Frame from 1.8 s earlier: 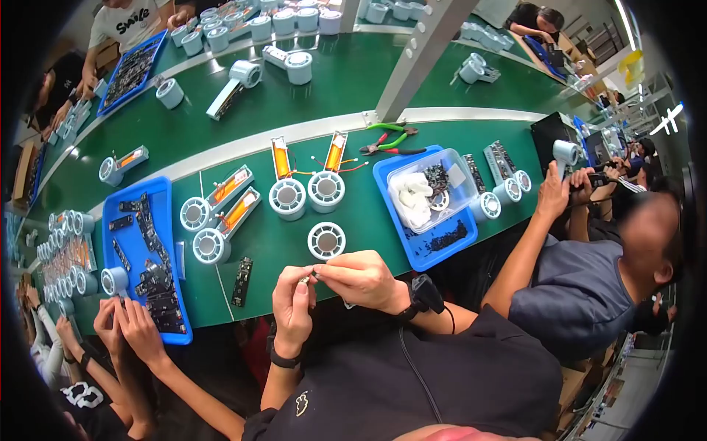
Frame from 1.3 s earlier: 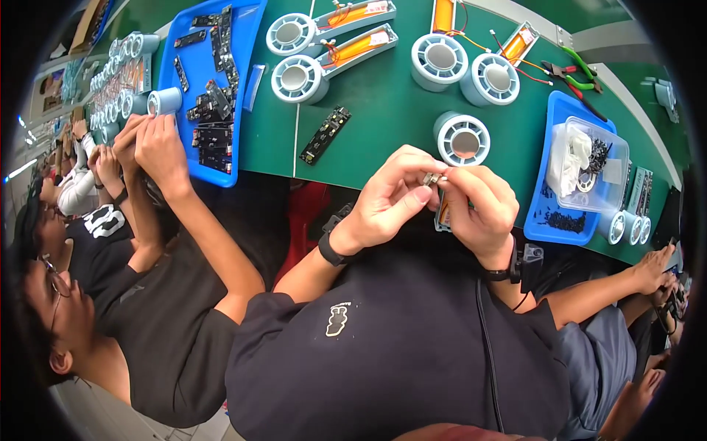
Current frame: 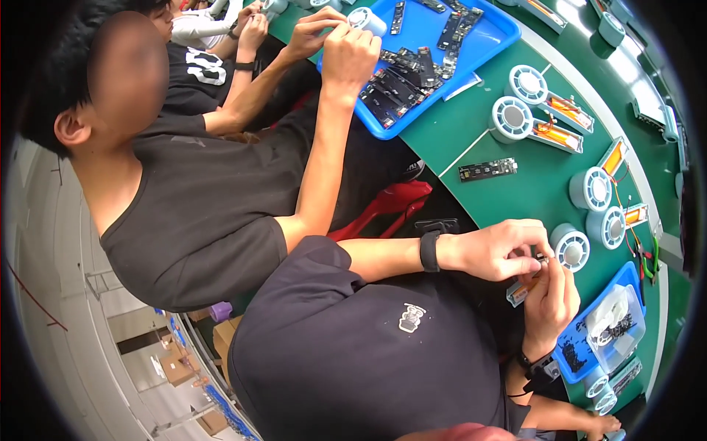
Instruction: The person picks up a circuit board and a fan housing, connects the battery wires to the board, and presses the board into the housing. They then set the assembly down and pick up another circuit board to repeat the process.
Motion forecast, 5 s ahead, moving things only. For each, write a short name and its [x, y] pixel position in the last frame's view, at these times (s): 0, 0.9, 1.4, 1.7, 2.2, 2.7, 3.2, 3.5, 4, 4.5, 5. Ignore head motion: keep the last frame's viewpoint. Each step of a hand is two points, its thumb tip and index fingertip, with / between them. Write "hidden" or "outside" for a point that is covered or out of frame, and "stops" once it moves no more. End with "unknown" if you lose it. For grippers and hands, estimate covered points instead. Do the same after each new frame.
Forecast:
black circuit board: [538, 257] [545, 245] [540, 229] [538, 229] [472, 193] [467, 297] [455, 298] [449, 304] [475, 293] [457, 180] [572, 267]
left hand: [539, 261]/[548, 254] [544, 258]/[554, 257] [527, 240]/[553, 217] [534, 243]/[558, 211] [463, 202]/[479, 174] [463, 304]/[471, 288] [454, 303]/[457, 291] [445, 307]/[451, 293] [471, 293]/[483, 283] [458, 216]/[471, 192] [555, 306]/[561, 302]
right hand: [554, 263]/[555, 253] [561, 253]/[573, 248] [574, 254]/[582, 247] [559, 225]/[569, 215] [484, 188]/[485, 184] [474, 298]/[475, 293] [457, 302]/[464, 295] [473, 304]/[479, 302] [486, 293]/[488, 288] [476, 201]/[473, 194] [563, 306]/[573, 292]

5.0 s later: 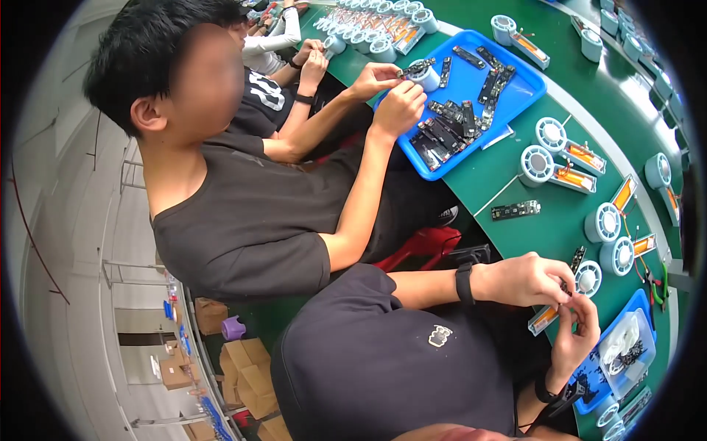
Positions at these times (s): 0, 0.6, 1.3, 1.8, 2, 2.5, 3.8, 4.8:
black circuit board: [573, 268] [547, 241] [529, 219] [481, 168] [478, 166] [477, 164] [477, 161] hidden
left hand: [556, 306]/[562, 302] [535, 282]/[542, 274] [517, 257]/[524, 252] [475, 211]/[484, 199] [476, 208]/[482, 196] [476, 209]/[482, 196] [484, 208]/[491, 200] [464, 199]/[470, 192]
right hand: [564, 307]/[574, 292] [543, 278]/[552, 254] [531, 260]/[538, 239] [491, 207]/[497, 179] [491, 206]/[498, 183] [500, 209]/[497, 200] [498, 200]/[494, 197] [482, 215]/[476, 180]

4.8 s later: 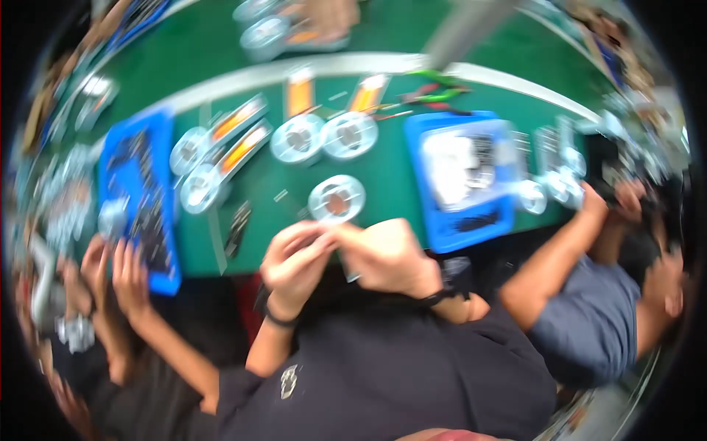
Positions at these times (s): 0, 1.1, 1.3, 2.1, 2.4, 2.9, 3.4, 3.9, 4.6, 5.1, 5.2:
light blue fan housing with battery: [340, 215] [340, 215] [340, 215] [352, 219] [360, 225] [355, 226] [356, 216] [342, 214] [349, 206] [327, 27] [310, 12]
black circuit board: hidden [354, 261] [345, 254] hidden hidden [417, 260] [388, 231] [368, 234] [369, 223] [362, 28] [337, 8]
left hand: [330, 243]/[329, 236] [315, 229]/[319, 212] [347, 250]/[341, 227] [343, 210]/[347, 207] [347, 207]/[343, 198] [337, 207]/[332, 206] [351, 223]/[352, 216] [351, 228]/[342, 228] [351, 229]/[346, 224] [338, 32]/[341, 33] [319, 20]/[317, 19]
right hand: [351, 249]/[325, 225] [354, 235]/[360, 219] [347, 267]/[355, 250] [359, 215]/[370, 205] [365, 208]/[375, 197] [354, 217]/[359, 206] [379, 229]/[386, 205] [373, 232]/[375, 209] [395, 235]/[379, 213] [431, 240]/[380, 223] [424, 247]/[377, 227]

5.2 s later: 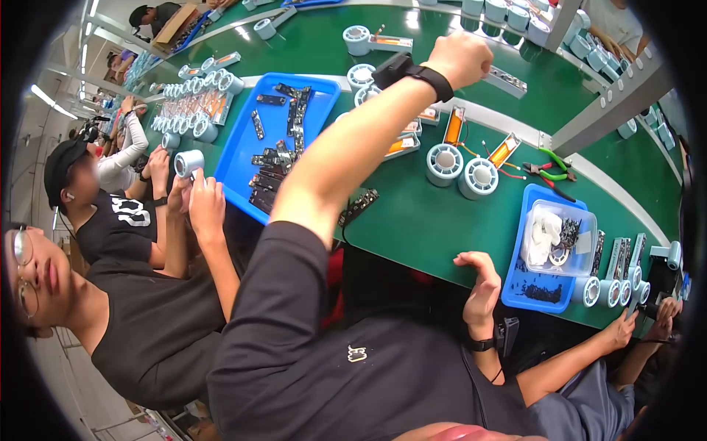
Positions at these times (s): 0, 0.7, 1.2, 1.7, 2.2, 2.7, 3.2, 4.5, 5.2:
light blue fan housing with battery: [486, 73] [498, 87] [498, 87] [498, 87] [498, 87] [498, 87] [498, 87] hidden hidden
black circuit board: [505, 79] [517, 92] [517, 92] [517, 92] [517, 92] hidden hidden hidden hidden
light blue fan housing with battery: [371, 42] [404, 31] [448, 255] [457, 241] stops
black circuit board: [358, 206] [358, 206] [360, 210] [362, 214] [413, 238] [430, 211] [437, 232] [437, 241] [437, 249]
left hand: [479, 73]/[477, 72] [394, 44]/[396, 30] [457, 249]/[469, 248] [355, 228]/[349, 215] [412, 261]/[405, 241] [440, 219]/[437, 200] [436, 237]/[447, 221] [435, 242]/[451, 237] [441, 259]/[446, 242]
right hand: [494, 285]/[463, 258] [482, 273]/[458, 258] [493, 273]/[467, 267] [490, 268]/[476, 265] [447, 259]/[447, 241] [448, 274]/[452, 262] [458, 268]/[459, 260] [451, 254]/[448, 249] [446, 254]/[451, 249]

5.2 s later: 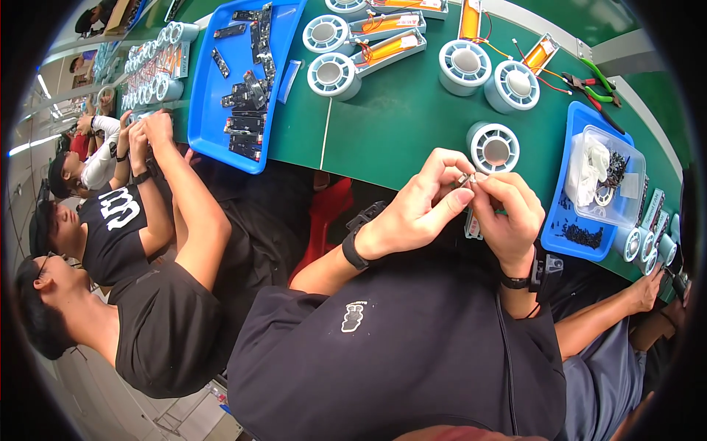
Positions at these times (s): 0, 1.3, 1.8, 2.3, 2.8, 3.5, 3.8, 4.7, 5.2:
black circuit board: [462, 182] hidden [442, 179] [466, 185] [471, 189] [439, 159] [450, 186] [465, 149] [463, 145]
left hand: [467, 193]/[472, 170] [469, 198]/[467, 197] [461, 200]/[471, 167] [466, 197]/[483, 170] [473, 203]/[484, 175] [459, 168]/[457, 132] [452, 195]/[465, 165] [465, 196]/[476, 186] [474, 197]/[482, 187]
right hand: [472, 185]/[479, 179] [472, 194]/[487, 194] [501, 191]/[503, 172] [482, 181]/[480, 169] [483, 189]/[481, 177] [466, 196]/[468, 181] [480, 194]/[483, 183] [486, 195]/[502, 146] [491, 191]/[499, 158]

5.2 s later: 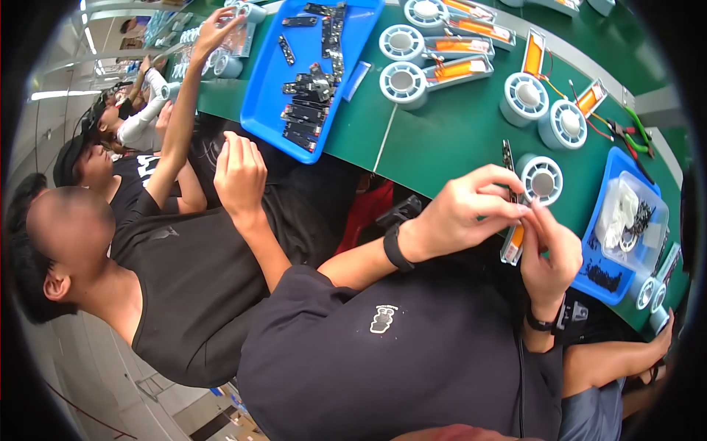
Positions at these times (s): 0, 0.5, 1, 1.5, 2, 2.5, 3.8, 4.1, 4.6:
light blue fan housing with battery: [531, 200] [531, 200] [531, 200] [538, 198] [530, 202] [528, 189] [534, 181] [540, 182] [526, 178]
black circuit board: [510, 171] [502, 168] [499, 166] [552, 233] [547, 213] [542, 212] [538, 198] [542, 201] [529, 196]
left hand: [512, 222]/[522, 213] [507, 210]/[516, 206] [518, 214]/[530, 199] [536, 226]/[555, 203] [535, 219]/[538, 210] [524, 200]/[530, 199] [516, 189]/[520, 189] [516, 196]/[525, 196] [510, 189]/[518, 192]
right hand: [528, 219]/[542, 188] [519, 230]/[527, 195] [545, 219]/[550, 203] [533, 238]/[541, 219] [548, 220]/[559, 215] [539, 220]/[545, 198] [531, 210]/[543, 189] [532, 217]/[547, 197] [522, 212]/[537, 190]

